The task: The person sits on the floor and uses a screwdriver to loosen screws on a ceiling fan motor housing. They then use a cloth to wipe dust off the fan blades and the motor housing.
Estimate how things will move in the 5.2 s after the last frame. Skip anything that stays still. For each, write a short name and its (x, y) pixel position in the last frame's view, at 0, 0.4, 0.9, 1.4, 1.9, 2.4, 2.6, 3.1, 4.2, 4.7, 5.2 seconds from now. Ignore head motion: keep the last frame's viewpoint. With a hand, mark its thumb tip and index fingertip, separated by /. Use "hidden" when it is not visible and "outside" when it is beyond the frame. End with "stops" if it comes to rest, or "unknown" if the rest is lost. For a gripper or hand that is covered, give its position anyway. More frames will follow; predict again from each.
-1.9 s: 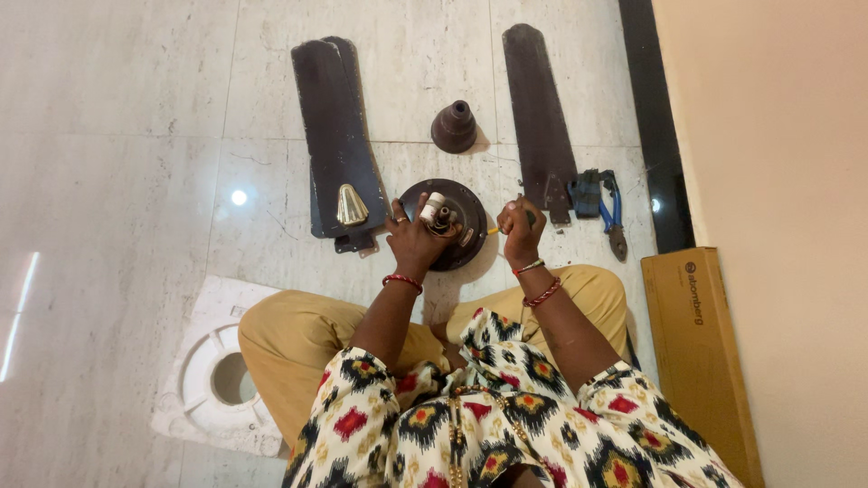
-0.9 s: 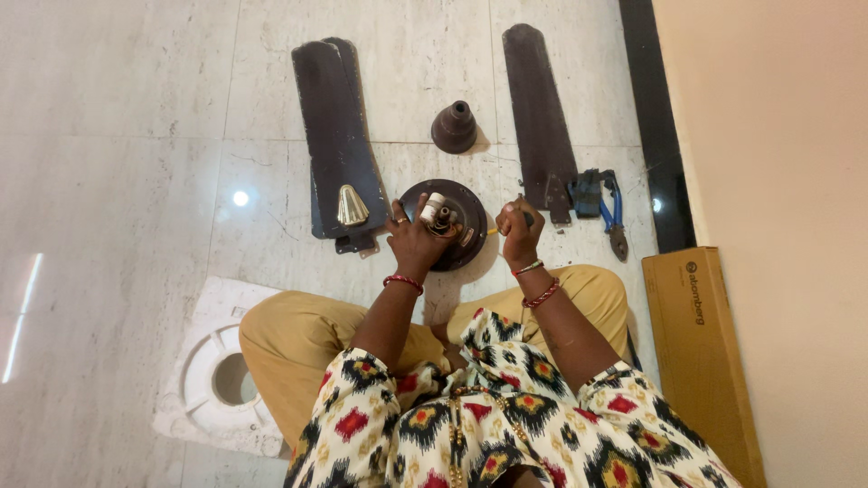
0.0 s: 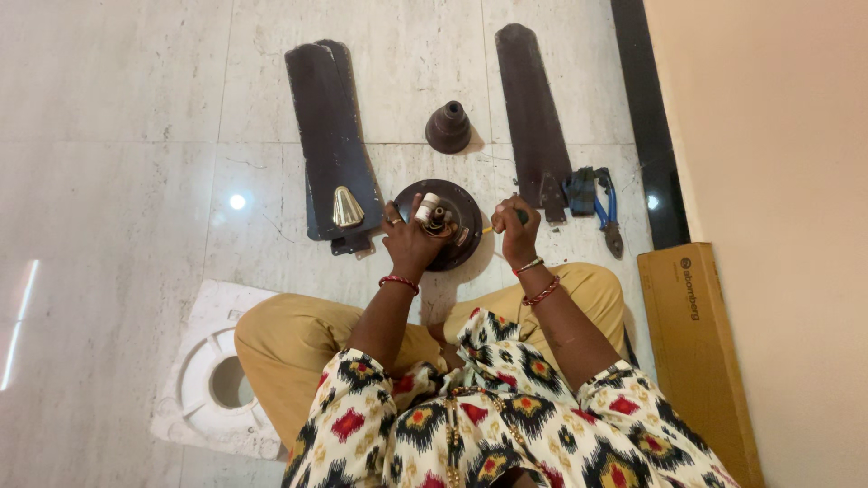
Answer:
green-handled screwdriver: (507, 222) (502, 221) (497, 222) (492, 222) (498, 218) (498, 217) (501, 212) (504, 206) (503, 198) (501, 196) (453, 235)
left hand: (456, 230)/(419, 193) (455, 231)/(418, 193) (455, 232)/(418, 194) (454, 234)/(422, 193) (448, 243)/(415, 190) (445, 244)/(436, 191) (451, 239)/(433, 190) (451, 237)/(430, 192) (454, 234)/(426, 202) (454, 233)/(425, 204) (446, 231)/(422, 201)
right hand: (502, 206)/(505, 220) (492, 213)/(504, 227) (484, 220)/(493, 230) (484, 212)/(485, 225) (492, 212)/(494, 222) (484, 198)/(497, 217) (485, 190)/(495, 211) (492, 181)/(498, 206) (501, 164)/(498, 192) (494, 165)/(494, 191) (434, 244)/(454, 235)

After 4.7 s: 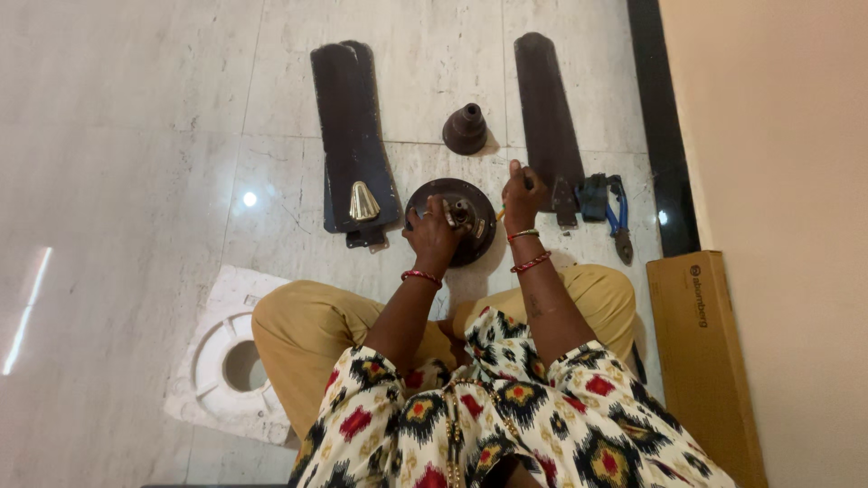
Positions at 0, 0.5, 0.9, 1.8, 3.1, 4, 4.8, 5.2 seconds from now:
green-handled screwdriver: (517, 195) (475, 232) (523, 209) hidden (519, 256) stops
white foam packing block: (240, 357) (240, 357) (240, 357) (239, 346) (217, 195) (336, 174) (338, 182) (340, 186)
left hand: (467, 231)/(439, 200) (459, 228)/(436, 197) (459, 225)/(426, 179) (254, 325)/(239, 321) (313, 242)/(238, 171) (391, 220)/(361, 159) (392, 223)/(364, 167) (391, 223)/(360, 169)
right hand: (511, 163)/(510, 190) (447, 240)/(467, 232) (512, 213)/(519, 204) (445, 238)/(468, 191) (441, 234)/(448, 214) (439, 210)/(452, 210) (439, 210)/(451, 215) (455, 209)/(465, 217)

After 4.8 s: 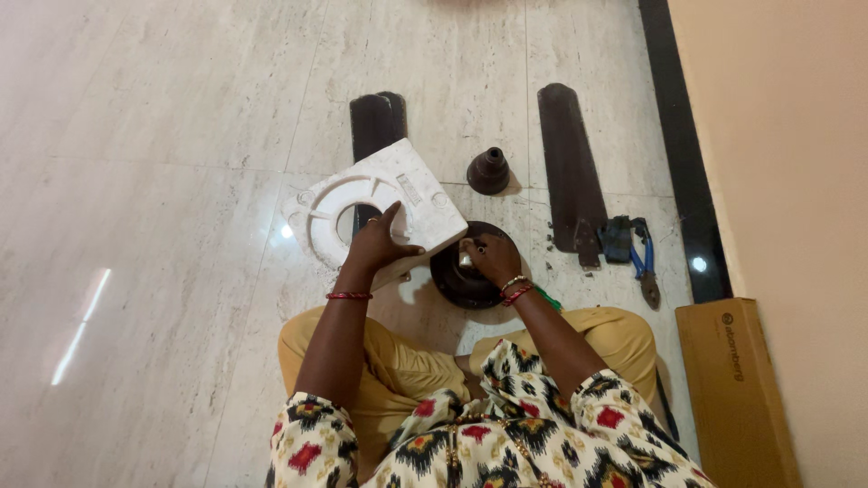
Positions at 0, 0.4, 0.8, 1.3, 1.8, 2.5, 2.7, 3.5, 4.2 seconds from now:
round brown fan motor housing: (473, 264) (486, 269) (530, 256) (559, 254) (522, 266) (513, 273) (505, 270) (479, 258) (482, 234)
white foam packing block: (373, 216) (374, 219) (408, 225) (459, 249) (468, 250) (470, 262) (482, 263) (489, 261) (495, 257)
brown fan blade with gold ornament: (376, 133) (376, 133) (376, 133) (376, 133) (377, 181) (363, 176) stops
brown fan blade with gold ornament: (399, 117) (399, 117) (399, 117) (399, 117) (398, 177) (391, 174) stops
left hand: (421, 255)/(397, 201) (419, 255)/(392, 202) (426, 279)/(427, 215) (460, 290)/(485, 263) (392, 242)/(396, 230) (415, 260)/(409, 265) (426, 270)/(419, 271) (432, 266)/(425, 269) (436, 250)/(424, 233)
right hand: (466, 243)/(478, 248) (482, 243)/(492, 251) (533, 229)/(543, 237) (570, 226)/(577, 238) (527, 238)/(538, 246) (516, 243)/(528, 251) (507, 241)/(517, 247) (475, 228)/(485, 235) (522, 211)/(539, 209)

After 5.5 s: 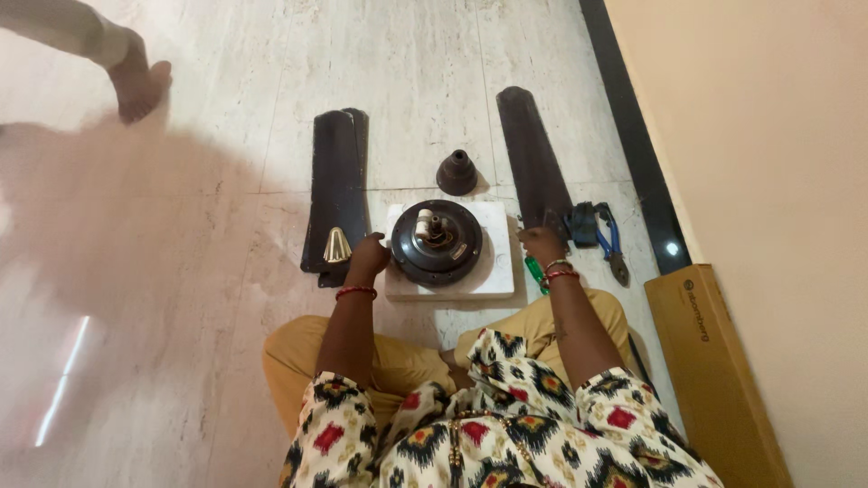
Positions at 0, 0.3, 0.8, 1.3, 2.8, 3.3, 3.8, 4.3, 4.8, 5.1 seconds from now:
brown fan blade with gold ornament: (334, 194) (334, 194) (334, 194) (334, 184) (327, 186) (321, 178) (291, 107) (499, 216) (521, 209) (528, 222)
dark blue-green cloth: (582, 225) (582, 225) (582, 225) (582, 225) (528, 235) (490, 272) (516, 227) (577, 241) (490, 305) (487, 320)
left hand: (391, 246)/(384, 233) (390, 257)/(383, 242) (386, 254)/(381, 241) (335, 238)/(313, 234) (333, 256)/(309, 257) (304, 226)/(304, 231) (271, 202)/(277, 199) (419, 264)/(433, 263) (427, 269)/(451, 262) (430, 271)/(456, 266)
right hand: (515, 227)/(521, 240) (524, 254)/(529, 256) (521, 262)/(525, 262) (522, 254)/(527, 260) (540, 234)/(529, 208) (506, 268)/(482, 248) (517, 226)/(522, 212) (573, 239)/(581, 226) (471, 316)/(484, 272) (481, 340)/(484, 297)

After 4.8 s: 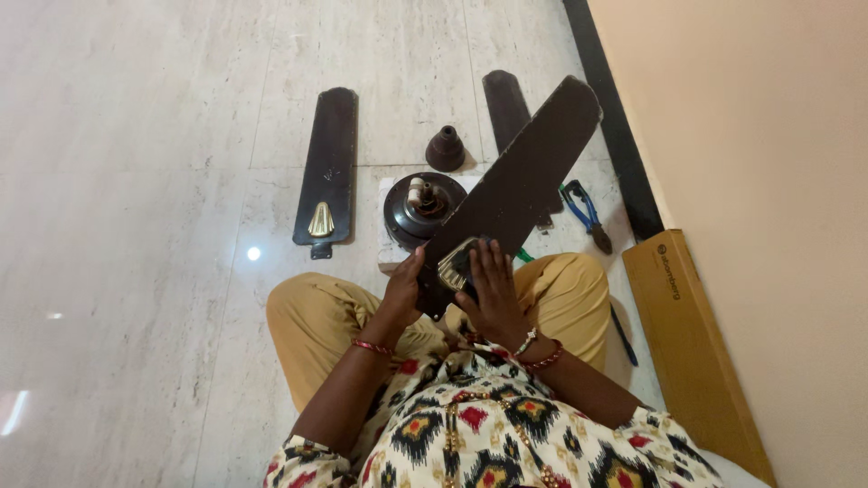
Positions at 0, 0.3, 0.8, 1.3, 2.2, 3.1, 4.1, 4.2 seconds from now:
brown fan blade with gold ornament: (510, 192) (517, 206) (529, 232) (541, 254) (551, 257) stops
dark blue-green cloth: (476, 266) (473, 282) (488, 278) (452, 291) (460, 298) (453, 327) (488, 290) (471, 298)
left hand: (417, 246)/(440, 241) (420, 249)/(446, 246) (433, 257)/(458, 266) (445, 260)/(467, 269) (419, 254)/(472, 264) (420, 252)/(475, 263) (445, 265)/(480, 278) (448, 267)/(482, 274)
right hand: (459, 293)/(473, 250) (469, 316)/(472, 275) (472, 308)/(486, 265) (449, 314)/(458, 270) (459, 320)/(450, 296) (453, 353)/(443, 344) (484, 299)/(477, 285) (471, 315)/(465, 300)

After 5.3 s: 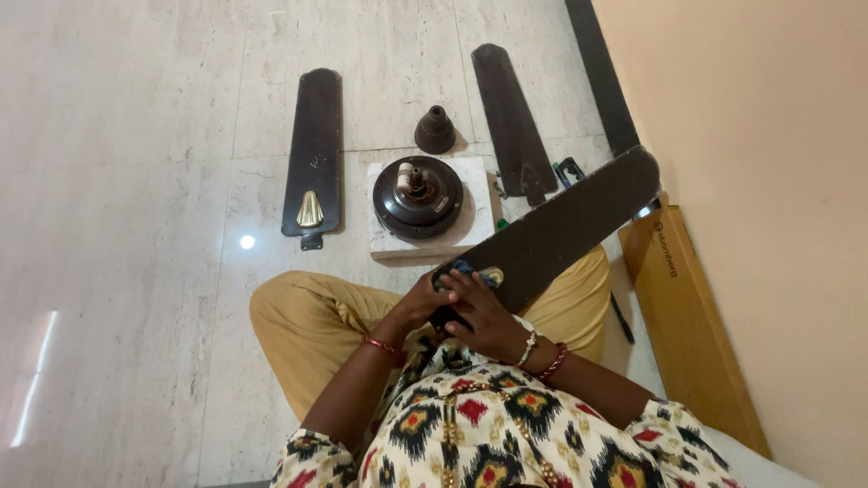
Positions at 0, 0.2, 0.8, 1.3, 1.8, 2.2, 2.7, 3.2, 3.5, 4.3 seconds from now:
brown fan blade with gold ornament: (547, 236) (550, 236) (549, 233) (549, 233) (524, 205) (527, 189) (528, 221) (536, 228) (535, 226) (541, 220)
dark blue-green cloth: (456, 275) (488, 249) (485, 248) (458, 279) (463, 299) (491, 273) (504, 270) (507, 257) (508, 260) (500, 256)
left hand: (456, 296)/(464, 270) (463, 302)/(467, 266) (455, 286)/(466, 259) (438, 260)/(470, 273) (437, 252)/(464, 256) (419, 245)/(444, 233) (426, 249)/(455, 253) (433, 253)/(459, 252) (421, 243)/(456, 254) (412, 244)/(448, 245)
right hand: (451, 325)/(445, 290) (471, 291)/(480, 247) (470, 289)/(471, 251) (455, 326)/(448, 295) (459, 343)/(453, 323) (492, 303)/(487, 282) (491, 307)/(499, 266) (483, 296)/(501, 250) (478, 295)/(500, 251) (471, 295)/(484, 251)

